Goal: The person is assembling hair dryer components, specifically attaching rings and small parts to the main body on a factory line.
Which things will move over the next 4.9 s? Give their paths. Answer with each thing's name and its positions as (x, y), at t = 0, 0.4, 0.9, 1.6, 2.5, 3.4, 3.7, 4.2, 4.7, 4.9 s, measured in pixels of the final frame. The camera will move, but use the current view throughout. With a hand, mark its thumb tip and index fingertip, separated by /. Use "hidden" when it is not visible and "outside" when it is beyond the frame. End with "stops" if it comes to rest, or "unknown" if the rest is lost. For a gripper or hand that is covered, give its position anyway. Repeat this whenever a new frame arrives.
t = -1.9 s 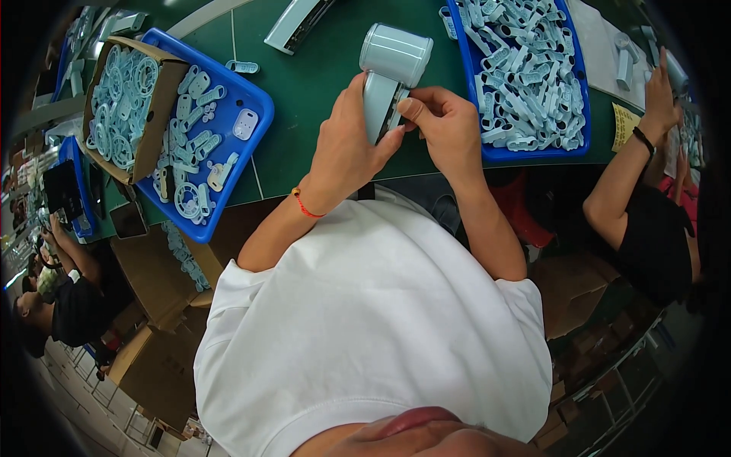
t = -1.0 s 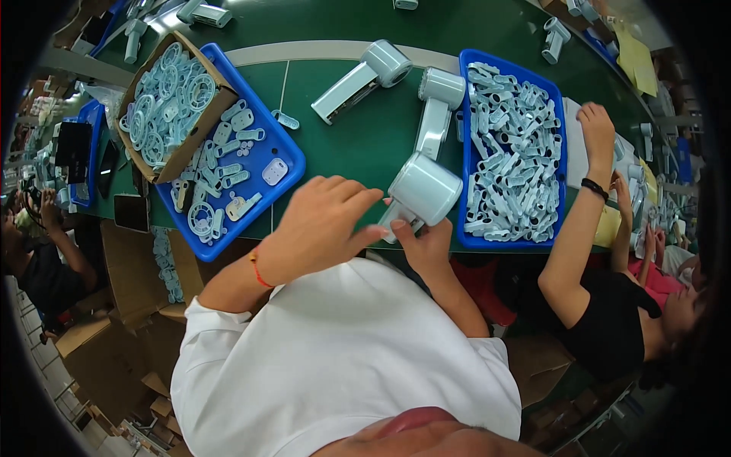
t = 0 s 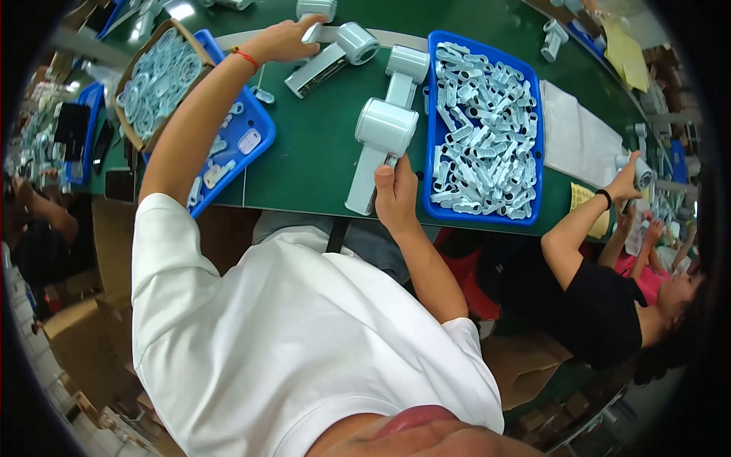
light blue dryer body: (379, 149) (371, 163) (377, 178) (375, 131) (376, 172) (366, 129) (372, 124) (373, 132) (375, 128) (380, 139)
small light blue switch cover: hidden (361, 190) (369, 182) (382, 168) (387, 190) (364, 166) (373, 161) (367, 170) (369, 169) (372, 180)
light blue dryer body: (315, 16) (335, 25) stops
light blue dryer body: hidden hidden hidden hidden (301, 21) (287, 54) stops
left hand: (311, 46)/(318, 23) (358, 202)/(367, 162) (355, 193)/(365, 162) (369, 197)/(350, 126) (280, 43)/(305, 41) (360, 193)/(343, 124) (372, 185)/(355, 125) (363, 191)/(353, 127) (366, 199)/(357, 125) (367, 208)/(362, 140)
right hand: (376, 167)/(380, 143) (366, 185)/(373, 160) (366, 187)/(372, 167) (381, 155)/(384, 154) (362, 188)/(378, 170) (365, 151)/(365, 159) (377, 146)/(380, 158) (372, 154)/(371, 171) (383, 161)/(368, 156) (398, 166)/(376, 142)

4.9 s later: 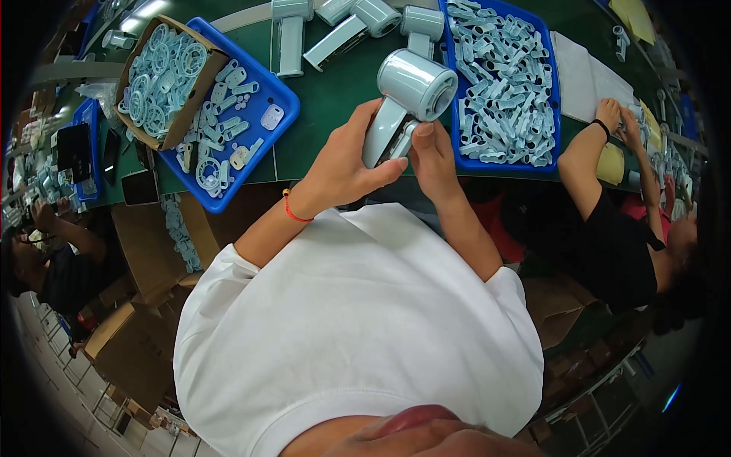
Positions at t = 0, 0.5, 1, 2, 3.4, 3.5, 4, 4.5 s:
light blue dryer body: (405, 101) (403, 91) (409, 85) (401, 79) (407, 100) (400, 96) (383, 85) (382, 76)
small light blue switch cover: (403, 141) (402, 129) (407, 121) (400, 118) (418, 125) (409, 128) (389, 115) (369, 103)
left hand: (403, 168)/(387, 103) (401, 157)/(379, 87) (405, 150)/(382, 77) (403, 138)/(381, 79) (327, 73)/(333, 40) (365, 122)/(360, 91) (383, 110)/(376, 115) (383, 104)/(362, 113)
right hand: (428, 126)/(399, 102) (400, 119)/(404, 128) (414, 108)/(406, 120) (409, 98)/(403, 109) (394, 119)/(406, 99) (378, 129)/(393, 93) (384, 143)/(413, 88) (373, 131)/(416, 79)

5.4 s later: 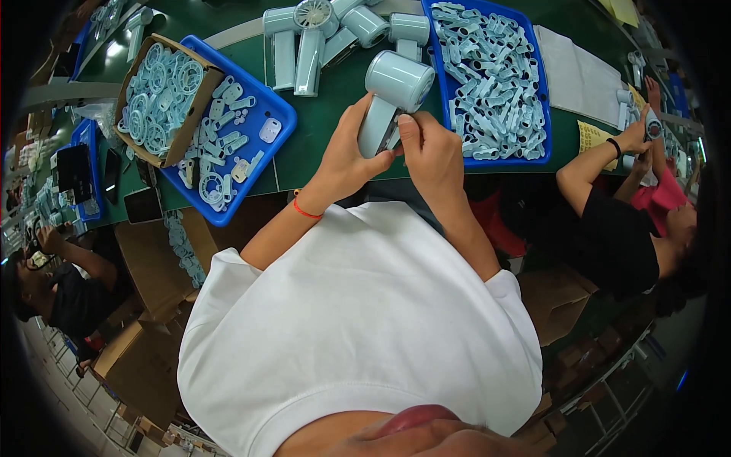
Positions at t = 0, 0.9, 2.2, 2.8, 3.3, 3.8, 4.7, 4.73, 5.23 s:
light blue dryer body: (392, 96) (384, 93) (390, 98) (391, 99) (386, 99) (392, 101) (404, 180) (402, 186) (410, 192)
small light blue switch cover: (394, 134) (415, 123) (399, 131) (391, 130) (392, 132) (394, 134) hidden hidden hidden
light blue dryer body: (137, 30) (137, 30) (137, 30) (137, 30) (137, 30) (137, 30) (137, 30) (137, 30) outside
left hand: (388, 154)/(375, 95) (394, 144)/(380, 95) (398, 154)/(371, 97) (395, 153)/(372, 100) (391, 151)/(372, 102) (391, 150)/(373, 101) (311, 175)/(289, 175) (296, 151)/(277, 153) outside
right hand: (393, 120)/(398, 122) (422, 118)/(405, 100) (400, 124)/(405, 120) (396, 122)/(400, 122) (395, 125)/(401, 122) (395, 124)/(403, 128) (373, 185)/(374, 167) (373, 183)/(374, 166) (386, 176)/(382, 170)

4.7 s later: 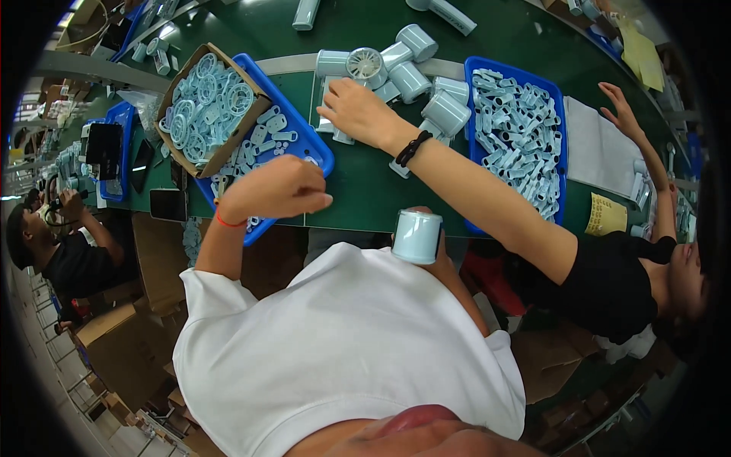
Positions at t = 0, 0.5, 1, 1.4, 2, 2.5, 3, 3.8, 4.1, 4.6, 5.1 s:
light blue dryer body: (417, 238) (424, 246) (422, 210) (457, 205) (370, 203) (378, 208) (380, 211) (390, 195) (387, 186) (387, 185) (424, 166)
small light blue switch cover: hidden hidden hidden hidden hidden hidden hidden (403, 212) (403, 215) (391, 217) (423, 189)
light blue dryer body: (306, 13) (314, 7) (293, 69) (308, 85) (308, 85) hidden hidden hidden hidden hidden hidden
left hand: (326, 198)/(308, 197) (319, 21)/(300, 13) (315, 90)/(293, 71) (384, 203)/(387, 183) (344, 227)/(337, 217) (380, 225)/(385, 197) (378, 227)/(384, 199) (389, 213)/(388, 174) (396, 223)/(398, 192) (391, 216)/(410, 181) (428, 220)/(405, 162)
right hand: (390, 231)/(393, 215) (403, 228)/(400, 221) (394, 223)/(401, 205) (410, 211)/(421, 193) (379, 213)/(384, 182) (396, 227)/(400, 197) (394, 230)/(399, 200) (401, 226)/(411, 194) (401, 226)/(421, 191) (394, 236)/(418, 195) (426, 215)/(400, 195)

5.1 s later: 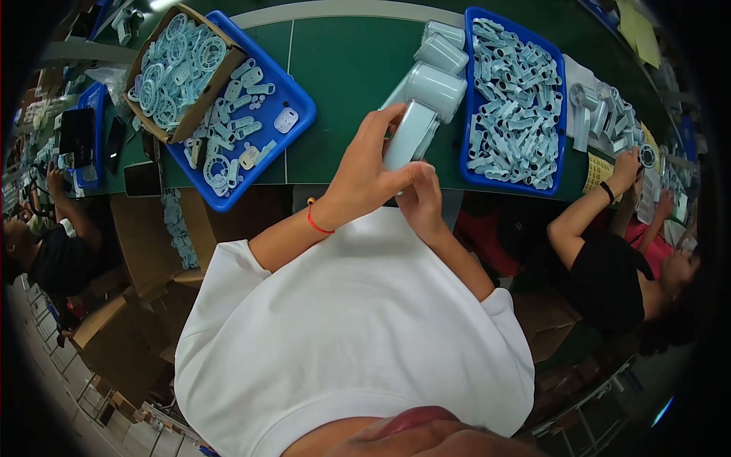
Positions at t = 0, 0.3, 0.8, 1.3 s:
light blue dryer body: (423, 112) (451, 92) outside hidden
small light blue switch cover: (422, 137) (445, 117) hidden hidden
left hand: (428, 170)/(402, 107) (431, 136)/(429, 82) outside outside
right hand: (426, 165)/(394, 145) (433, 137)/(427, 137) (482, 134)/(477, 128) (528, 95)/(528, 83)

